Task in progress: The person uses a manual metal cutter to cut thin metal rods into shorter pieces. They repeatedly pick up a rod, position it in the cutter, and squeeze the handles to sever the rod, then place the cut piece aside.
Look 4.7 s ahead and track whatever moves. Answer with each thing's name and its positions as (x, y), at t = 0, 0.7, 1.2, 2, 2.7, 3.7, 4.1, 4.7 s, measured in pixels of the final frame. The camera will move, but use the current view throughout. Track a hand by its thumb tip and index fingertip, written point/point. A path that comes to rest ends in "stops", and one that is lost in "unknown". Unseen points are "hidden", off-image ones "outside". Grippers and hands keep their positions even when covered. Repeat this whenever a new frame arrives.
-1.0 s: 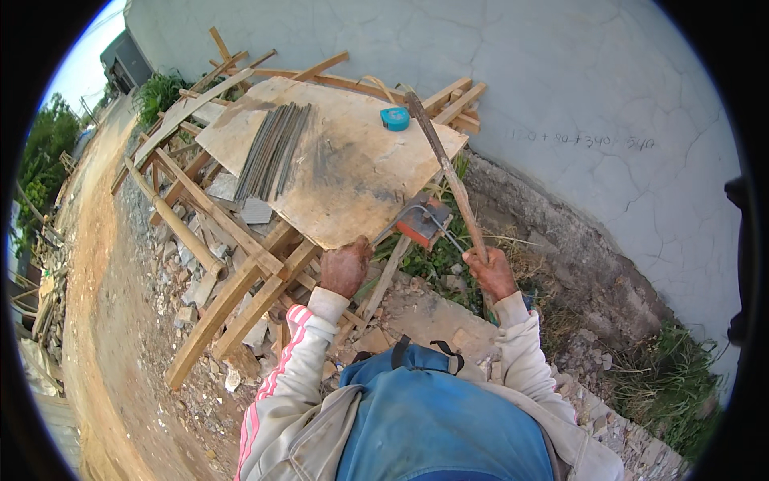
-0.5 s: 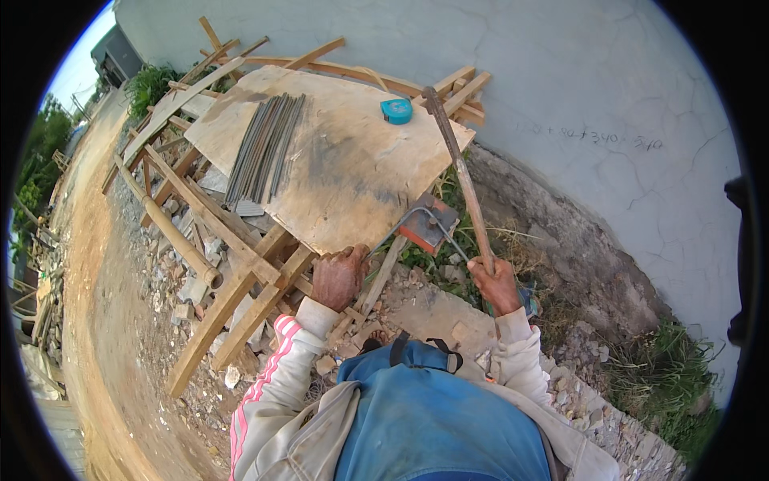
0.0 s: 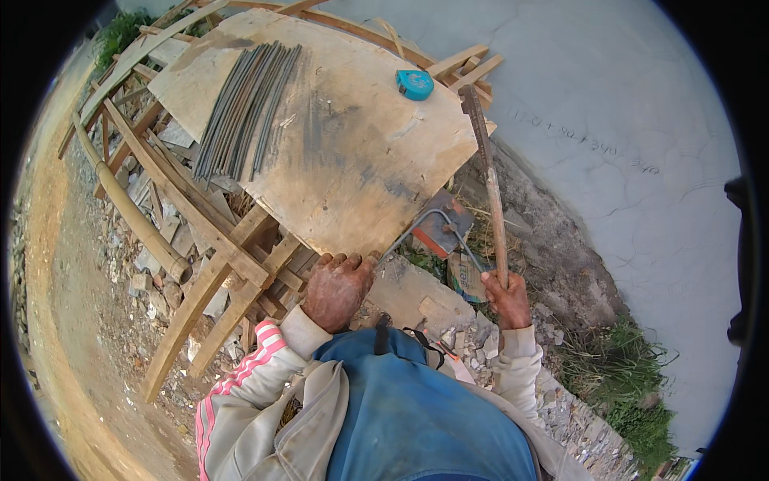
long rusty metal bending lever: (491, 183) (499, 196) (492, 201) (491, 191) (501, 254) (512, 238) (519, 244) (501, 287)
left hand: (368, 279)/(370, 259) (358, 284)/(367, 261) (347, 270)/(351, 252) (402, 216)/(407, 206) (403, 213)/(410, 201) (402, 215)/(409, 204) (408, 212)/(410, 203) (413, 209)/(415, 199)
right hand: (484, 274)/(485, 282) (486, 284)/(489, 295) (482, 284)/(487, 296) (492, 273)/(494, 274) (542, 297)/(548, 298) (558, 252)/(562, 253) (559, 262)/(563, 263) (531, 346)/(538, 345)

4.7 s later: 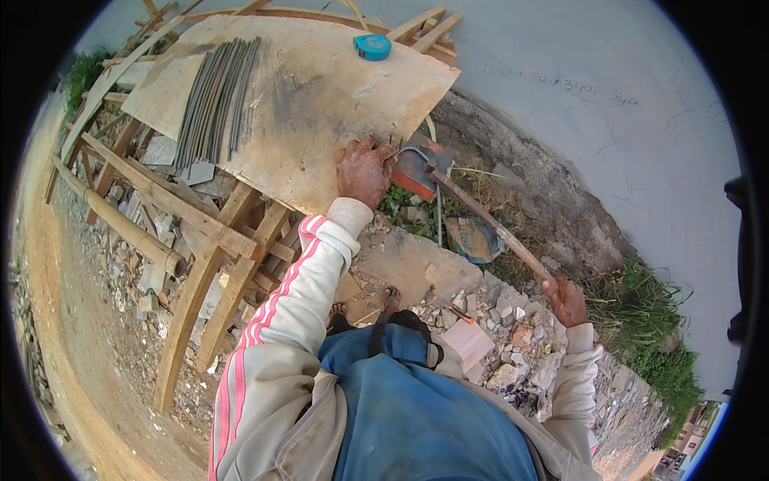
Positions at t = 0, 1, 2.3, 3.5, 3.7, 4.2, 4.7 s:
long rusty metal bending lever: (499, 228) (489, 246) (479, 269) (464, 251) (486, 244) (456, 232) (480, 190)
bent gray steel rod: (424, 156) (433, 161) (432, 161) (428, 156) (427, 157) (414, 166) (449, 159)
left hand: (391, 159)/(392, 150) (398, 163)/(400, 155) (425, 222)/(412, 158) (397, 157)/(394, 140) (393, 166)/(393, 156) (417, 165)/(412, 167) (432, 213)/(438, 199)
right hand: (541, 283)/(549, 284) (519, 318)/(529, 333) (491, 342)/(499, 354) (454, 337)/(461, 349) (442, 329)/(444, 333) (444, 308)/(450, 297) (457, 246)/(456, 233)

